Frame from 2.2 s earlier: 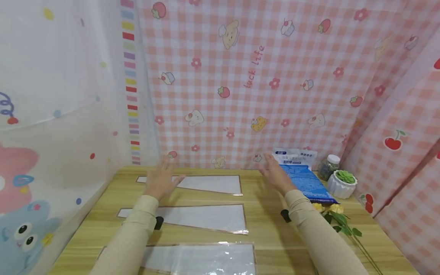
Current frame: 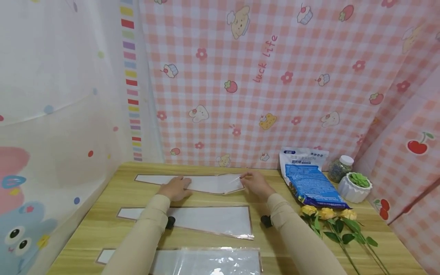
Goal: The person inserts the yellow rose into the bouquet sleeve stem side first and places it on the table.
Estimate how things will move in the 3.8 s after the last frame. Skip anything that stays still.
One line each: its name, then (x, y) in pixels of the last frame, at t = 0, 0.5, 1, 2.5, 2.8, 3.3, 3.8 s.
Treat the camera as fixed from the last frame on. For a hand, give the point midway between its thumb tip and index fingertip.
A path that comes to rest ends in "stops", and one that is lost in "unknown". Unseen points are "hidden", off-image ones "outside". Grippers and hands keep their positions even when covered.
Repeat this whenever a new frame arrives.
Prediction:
clear tapered bouquet sleeve: (196, 183) (193, 182) (192, 185) (192, 189) (191, 193) (189, 200) (188, 199)
left hand: (193, 183) (212, 178) (222, 178) (221, 182) (228, 185) (230, 189) (224, 190)
right hand: (239, 177) (233, 173) (230, 175) (235, 174) (236, 176) (232, 177) (229, 182)

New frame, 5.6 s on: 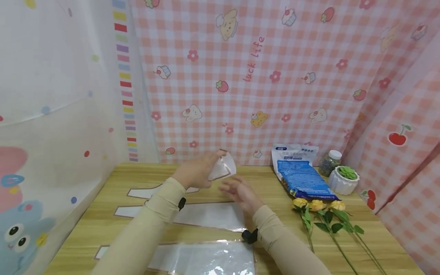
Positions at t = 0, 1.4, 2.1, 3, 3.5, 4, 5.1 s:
clear tapered bouquet sleeve: (184, 186) (174, 193) (175, 195) stops
yellow rose: (351, 227) (351, 227) (351, 227) (351, 227) (353, 228) (355, 225) (355, 212)
left hand: (219, 168) (212, 177) (213, 178) stops
right hand: (222, 180) (283, 173) (338, 190) unknown

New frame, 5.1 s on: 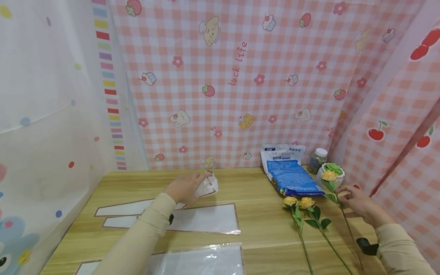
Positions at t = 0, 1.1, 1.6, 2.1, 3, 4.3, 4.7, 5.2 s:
yellow rose: (340, 206) (342, 192) (344, 185) (345, 178) (337, 172) (316, 166) (309, 165) (300, 162)
right hand: (332, 192) (335, 178) (338, 170) (343, 164) (343, 159) (322, 153) (317, 152) (308, 151)

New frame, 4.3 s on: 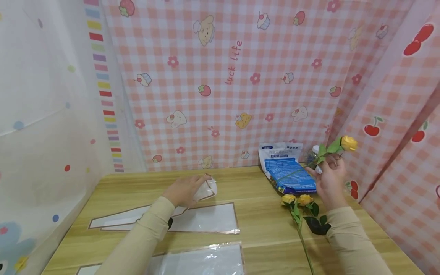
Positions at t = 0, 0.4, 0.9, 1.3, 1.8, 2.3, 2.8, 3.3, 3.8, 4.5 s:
clear tapered bouquet sleeve: (161, 210) (162, 209) (168, 207) (172, 206) stops
yellow rose: (313, 163) (306, 162) (298, 160) (293, 160) (286, 162) (279, 162) (272, 162) (263, 165) (253, 168) (246, 171)
left hand: (204, 188) (205, 188) (209, 187) (213, 188) stops
right hand: (319, 150) (314, 149) (305, 149) (301, 152) (293, 151) (288, 151) (281, 153) (273, 153) (264, 156) (256, 157)

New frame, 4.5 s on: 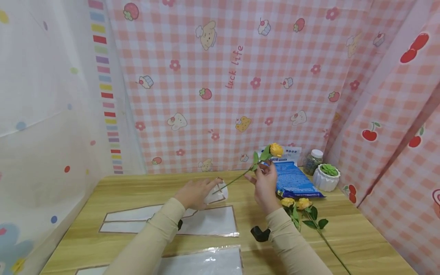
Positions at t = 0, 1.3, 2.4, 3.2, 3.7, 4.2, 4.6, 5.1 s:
yellow rose: (245, 173) (235, 179) (227, 183) (224, 185) (221, 187) stops
right hand: (256, 160) (245, 168) (236, 174) (232, 178) (231, 178) (235, 177) (245, 171) (251, 165)

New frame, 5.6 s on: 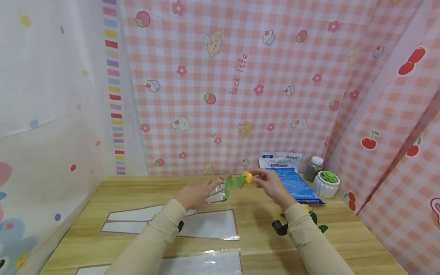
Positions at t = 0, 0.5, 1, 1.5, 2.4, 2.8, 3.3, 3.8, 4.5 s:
yellow rose: (219, 192) (217, 194) (213, 195) (207, 197) (202, 198) (200, 198) (198, 198) (194, 198) (186, 197)
right hand: (249, 174) (247, 178) (243, 180) (238, 182) (233, 185) (231, 184) (229, 183) (225, 184) (220, 185)

